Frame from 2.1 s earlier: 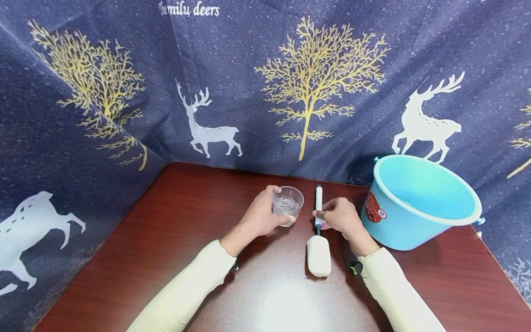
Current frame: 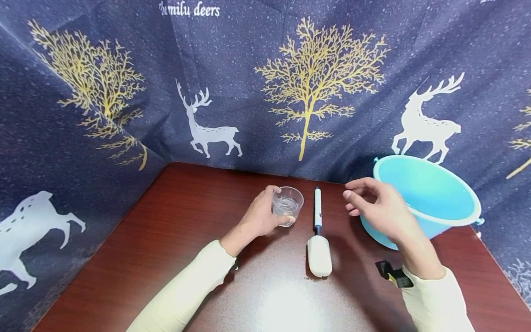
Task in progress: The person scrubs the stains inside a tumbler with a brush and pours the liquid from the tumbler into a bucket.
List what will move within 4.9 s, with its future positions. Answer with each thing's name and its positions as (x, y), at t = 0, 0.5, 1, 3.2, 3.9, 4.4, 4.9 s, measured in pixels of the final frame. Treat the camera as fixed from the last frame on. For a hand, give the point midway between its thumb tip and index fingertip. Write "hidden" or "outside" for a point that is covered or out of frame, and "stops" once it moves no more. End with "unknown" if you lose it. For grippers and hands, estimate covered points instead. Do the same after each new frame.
clear glass tumbler: (287, 206) (287, 206) (287, 206) (295, 202) (326, 191) (342, 190) (359, 187)
left hand: (285, 205) (285, 205) (286, 205) (294, 203) (326, 191) (342, 189) (360, 186)
right hand: (346, 191) (392, 181) (437, 183) (480, 197) (480, 198) unknown

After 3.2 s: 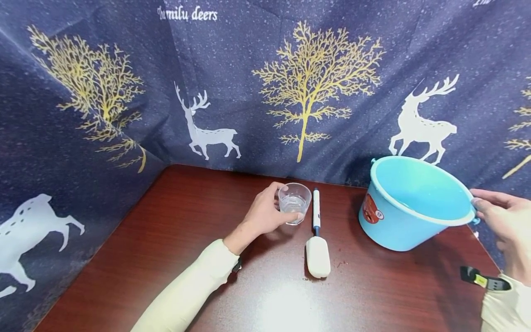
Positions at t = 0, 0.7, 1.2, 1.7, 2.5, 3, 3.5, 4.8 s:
clear glass tumbler: (294, 203) (324, 192) (339, 191) (356, 187) (367, 182) (372, 179) (375, 178) (379, 175)
left hand: (293, 204) (323, 192) (339, 189) (357, 187) (370, 182) (374, 178) (377, 176) (382, 175)

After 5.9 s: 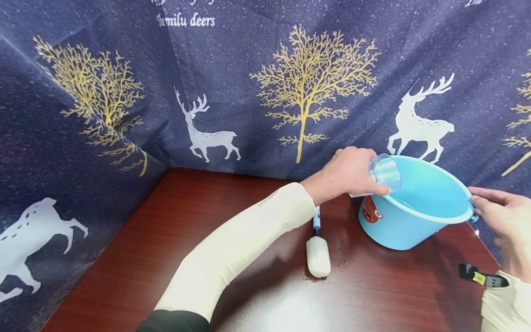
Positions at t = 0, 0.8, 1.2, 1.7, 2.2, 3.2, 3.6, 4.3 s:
clear glass tumbler: (382, 174) (387, 173) (390, 173) (393, 174) (396, 174) (381, 175) (363, 178) (305, 196)
left hand: (382, 174) (383, 176) (385, 177) (388, 178) (391, 179) (381, 176) (367, 177) (306, 195)

